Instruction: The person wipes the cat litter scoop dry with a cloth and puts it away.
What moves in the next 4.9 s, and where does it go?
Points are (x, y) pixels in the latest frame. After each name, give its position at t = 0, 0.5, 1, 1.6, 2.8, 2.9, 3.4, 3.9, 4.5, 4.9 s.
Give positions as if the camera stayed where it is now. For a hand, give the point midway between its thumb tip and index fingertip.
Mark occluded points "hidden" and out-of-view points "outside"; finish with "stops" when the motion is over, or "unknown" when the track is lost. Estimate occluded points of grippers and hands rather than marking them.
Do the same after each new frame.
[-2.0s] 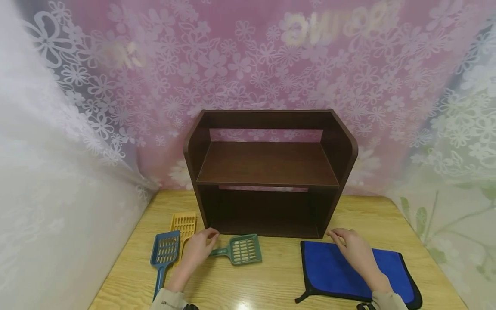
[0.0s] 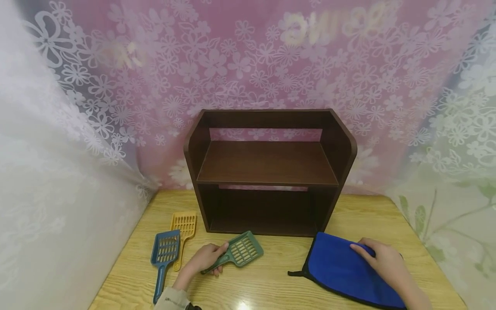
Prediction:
green litter scoop: (237, 253) (238, 250) (239, 240) (239, 237) (246, 237) (247, 238) (255, 237) (265, 239) (259, 233) (263, 233)
blue cloth with black trim: (355, 271) (361, 269) (359, 261) (359, 253) (348, 244) (343, 245) (325, 244) (314, 231) (290, 223) (292, 222)
left hand: (233, 253) (233, 254) (236, 246) (236, 244) (242, 243) (243, 243) (250, 244) (258, 246) (264, 240) (269, 240)
right hand: (356, 248) (372, 244) (376, 236) (377, 231) (366, 224) (360, 223) (330, 216) (302, 207) (269, 223) (268, 225)

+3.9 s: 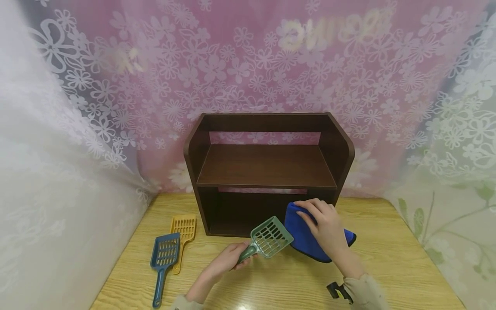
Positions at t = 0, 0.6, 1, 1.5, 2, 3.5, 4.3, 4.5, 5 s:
green litter scoop: (264, 241) (258, 235) (262, 235) (264, 236) (271, 237) (269, 236) (271, 234) (271, 236) (268, 227)
blue cloth with black trim: (312, 232) (289, 224) (291, 223) (294, 224) (299, 223) (298, 221) (301, 223) (306, 232) (298, 244)
left hand: (258, 248) (263, 242) (268, 243) (270, 244) (273, 245) (276, 242) (273, 243) (272, 244) (268, 236)
right hand: (301, 209) (269, 225) (267, 227) (269, 225) (279, 218) (273, 227) (288, 235) (293, 230) (307, 210)

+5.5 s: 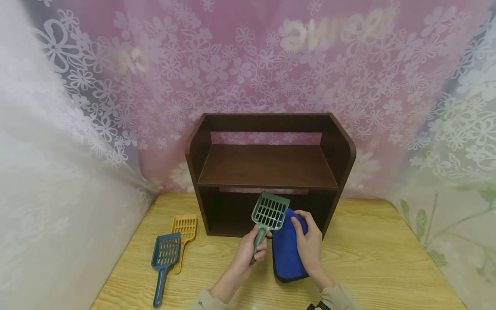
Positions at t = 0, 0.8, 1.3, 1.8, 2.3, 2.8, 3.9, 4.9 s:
green litter scoop: (267, 220) (264, 218) (269, 223) (268, 226) (274, 230) (274, 228) (271, 241) (274, 243)
blue cloth with black trim: (290, 246) (282, 253) (289, 242) (300, 243) (304, 245) (299, 247) (313, 247) (308, 240)
left hand: (270, 230) (268, 228) (270, 235) (267, 237) (269, 239) (270, 236) (262, 247) (258, 246)
right hand: (298, 215) (291, 221) (303, 210) (306, 207) (308, 208) (307, 209) (303, 215) (276, 220)

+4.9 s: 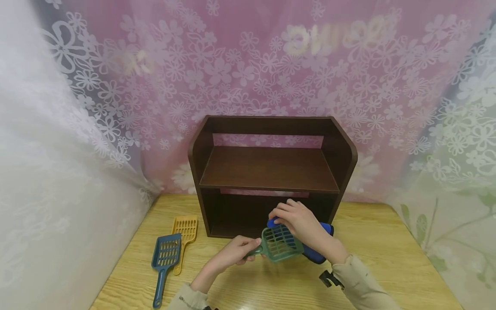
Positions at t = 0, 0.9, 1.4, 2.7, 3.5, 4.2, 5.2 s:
green litter scoop: (275, 245) (278, 246) (272, 240) (254, 218) (235, 173) (231, 158) (230, 158)
blue cloth with black trim: (308, 242) (309, 244) (311, 245) (309, 257) (310, 260) (311, 262) (310, 266)
left hand: (259, 248) (262, 250) (264, 245) (248, 228) (231, 184) (231, 165) (230, 163)
right hand: (277, 222) (277, 221) (291, 213) (300, 225) (301, 228) (303, 230) (301, 234)

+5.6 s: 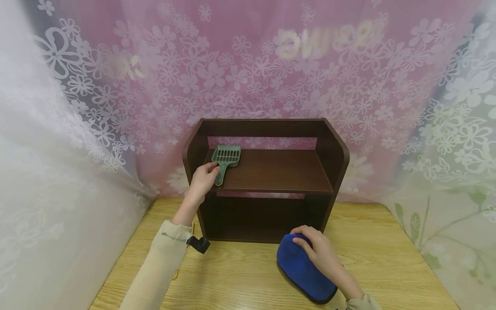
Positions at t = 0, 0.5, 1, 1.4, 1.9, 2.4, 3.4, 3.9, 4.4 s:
blue litter scoop: (164, 258) (164, 258) (164, 258) (164, 258) (164, 258) (164, 258) (159, 256) (174, 249) (194, 248)
left hand: (224, 164) (216, 168) (189, 187) (174, 210) (149, 239) (144, 272) (160, 266) (173, 261) (191, 255)

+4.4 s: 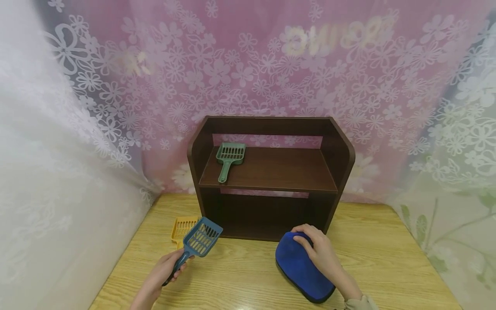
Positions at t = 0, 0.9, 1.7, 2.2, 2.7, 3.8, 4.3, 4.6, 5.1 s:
blue cloth with black trim: (304, 267) (312, 242) (283, 218) (284, 216) (286, 215) (292, 216) (295, 216) (291, 216) (291, 217)
blue litter scoop: (197, 244) (245, 239) (256, 238) (257, 236) (258, 236) (262, 234) (265, 233) (260, 231) (260, 228)
left hand: (194, 252) (241, 244) (259, 237) (260, 235) (265, 237) (268, 236) (268, 236) (264, 234) (261, 234)
right hand: (298, 234) (299, 207) (266, 226) (266, 226) (267, 226) (271, 218) (275, 216) (269, 226) (283, 229)

